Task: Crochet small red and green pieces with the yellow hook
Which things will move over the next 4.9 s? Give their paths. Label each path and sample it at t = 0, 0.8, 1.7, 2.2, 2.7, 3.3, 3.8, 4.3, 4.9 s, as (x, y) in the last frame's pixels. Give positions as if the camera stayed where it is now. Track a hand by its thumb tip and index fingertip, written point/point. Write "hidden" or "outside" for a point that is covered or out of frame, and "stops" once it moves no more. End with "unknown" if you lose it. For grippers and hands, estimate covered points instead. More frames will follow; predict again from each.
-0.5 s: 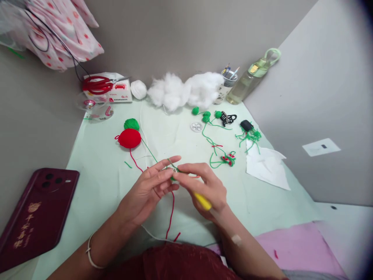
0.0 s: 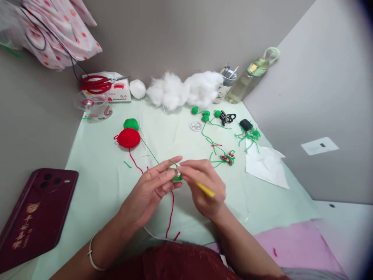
yellow crochet hook: (204, 189) (205, 165) (206, 166) (205, 169) (204, 170) (205, 171) (207, 169) (206, 171) (210, 170)
green crochet piece on red hair clip: (177, 177) (182, 174) (179, 170) (180, 171) (181, 172) (181, 176) (181, 171) (181, 179) (181, 169)
left hand: (177, 169)/(181, 157) (181, 172)/(183, 160) (175, 163)/(172, 152) (179, 169)/(178, 156) (180, 169)/(177, 156) (182, 173)/(183, 160) (182, 168)/(179, 155) (181, 177)/(183, 164) (179, 168)/(175, 156)
right hand: (187, 176)/(176, 172) (183, 170)/(182, 167) (183, 169)/(185, 166) (181, 167)/(181, 166) (180, 169)/(182, 169) (179, 175)/(182, 176) (179, 171)/(185, 169) (179, 180)/(184, 177) (180, 170)/(187, 167)

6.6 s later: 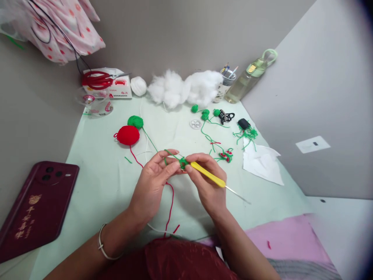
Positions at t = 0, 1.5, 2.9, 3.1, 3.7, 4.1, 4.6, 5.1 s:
yellow crochet hook: (209, 174) (216, 166) (229, 168) (220, 163) (204, 198) (219, 162) (221, 159) (220, 184)
left hand: (182, 160)/(179, 153) (186, 166)/(179, 143) (181, 161)/(185, 152) (185, 164)/(187, 153) (184, 162)/(185, 152) (184, 166)/(180, 148) (183, 165)/(181, 146) (185, 165)/(182, 150)
right hand: (185, 165)/(187, 162) (193, 165)/(191, 161) (203, 164)/(197, 159) (200, 162)/(194, 161) (189, 175)/(178, 171) (197, 163)/(191, 162) (202, 161)/(194, 162) (194, 173)/(184, 168)

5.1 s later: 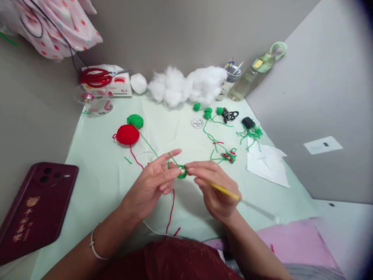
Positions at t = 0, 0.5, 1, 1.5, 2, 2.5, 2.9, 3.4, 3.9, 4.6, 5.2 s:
yellow crochet hook: (224, 191) (206, 204) (223, 164) (219, 195) (217, 189) (222, 163) (195, 200) (202, 202) (221, 166) (227, 176) (225, 160)
left hand: (186, 169)/(183, 151) (188, 169)/(188, 153) (187, 169)/(189, 157) (187, 168)/(188, 156) (186, 166)/(189, 158) (187, 170)/(189, 158) (186, 168)/(188, 154) (188, 169)/(188, 152) (189, 169)/(191, 156) (183, 167)/(185, 155) (181, 167)/(187, 159)
right hand: (195, 177)/(185, 172) (190, 178)/(181, 175) (200, 164)/(193, 165) (195, 177)/(183, 174) (194, 174)/(187, 170) (203, 165)/(195, 166) (189, 182)/(174, 182) (187, 178)/(178, 175) (199, 166)/(192, 165) (203, 169)/(193, 165) (210, 158)/(203, 160)

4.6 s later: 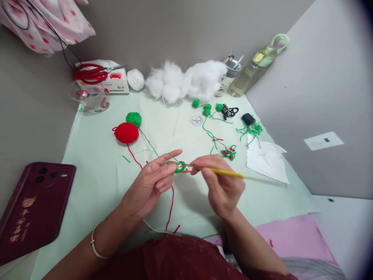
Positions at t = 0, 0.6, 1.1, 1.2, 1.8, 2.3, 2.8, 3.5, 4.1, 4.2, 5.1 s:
yellow crochet hook: (226, 173) (224, 157) (224, 157) (225, 161) (219, 163) (224, 178) (221, 165) (222, 165) (217, 198) (192, 201) (222, 161)
green crochet piece on red hair clip: (181, 167) (180, 168) (183, 173) (184, 173) (187, 174) (182, 173) (184, 175) (182, 175) (178, 171) (180, 169) (181, 173)
left hand: (181, 165)/(184, 153) (179, 165)/(186, 157) (184, 168)/(185, 154) (187, 169)/(185, 153) (188, 175)/(191, 161) (183, 171)/(184, 154) (184, 171)/(182, 149) (184, 172)/(180, 147) (182, 169)/(175, 149) (182, 170)/(180, 151) (182, 168)/(181, 154)
right hand: (202, 167)/(192, 163) (210, 156)/(202, 158) (210, 159)/(201, 161) (204, 163)/(196, 164) (198, 162)/(191, 162) (196, 175)/(186, 174) (203, 167)/(194, 167) (202, 168)/(194, 168) (190, 181)/(179, 178) (185, 183)/(172, 182) (205, 162)/(197, 163)

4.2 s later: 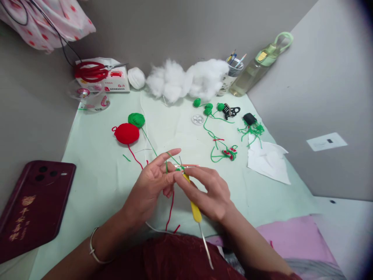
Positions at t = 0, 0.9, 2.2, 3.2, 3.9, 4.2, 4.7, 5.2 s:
yellow crochet hook: (193, 201) (224, 161) (230, 161) (224, 159) (221, 161) (223, 189) (216, 168) (219, 160)
left hand: (183, 170)/(181, 151) (183, 168)/(182, 153) (179, 164)/(183, 155) (182, 169)/(181, 150) (186, 170)/(185, 154) (181, 167)/(179, 152) stops
right hand: (185, 183)/(172, 182) (207, 162)/(199, 163) (211, 161)/(200, 161) (208, 162)/(193, 162) (200, 162)/(191, 162) (192, 180)/(180, 172) (194, 167)/(184, 164) (203, 161)/(196, 161)

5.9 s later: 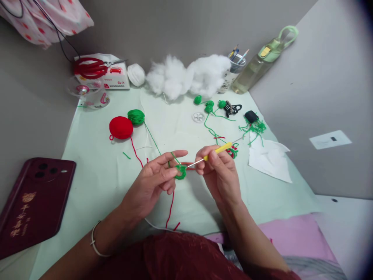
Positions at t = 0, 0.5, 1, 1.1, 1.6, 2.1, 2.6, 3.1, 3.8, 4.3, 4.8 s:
yellow crochet hook: (219, 151) (219, 163) (219, 156) (219, 156) (226, 156) (228, 160) (212, 185) (218, 162) (223, 199) (225, 167) (228, 166)
green crochet piece on red hair clip: (181, 171) (184, 170) (188, 170) (189, 171) (185, 170) (183, 169) (183, 169) (184, 172) (184, 169) (186, 170) (179, 170)
green yarn ball: (136, 117) (136, 117) (136, 117) (136, 117) (136, 117) (136, 117) (136, 117) (136, 117) (136, 117) (141, 127) (141, 126)
left hand: (182, 168)/(187, 153) (188, 169)/(188, 150) (185, 167)/(187, 153) (187, 170)/(187, 151) (182, 168)/(184, 151) (181, 165)/(183, 151) (184, 163)/(186, 151) (184, 165)/(186, 152) (185, 167)/(184, 147) (185, 168)/(183, 146) (181, 167)/(189, 152)
right hand: (208, 150)/(200, 157) (197, 163)/(189, 162) (202, 158)/(195, 158) (202, 157)/(195, 159) (210, 158)/(200, 161) (208, 162)/(196, 161) (193, 170)/(182, 165) (197, 163)/(190, 162) (192, 178)/(180, 173) (202, 166)/(193, 164) (204, 164)/(196, 162)

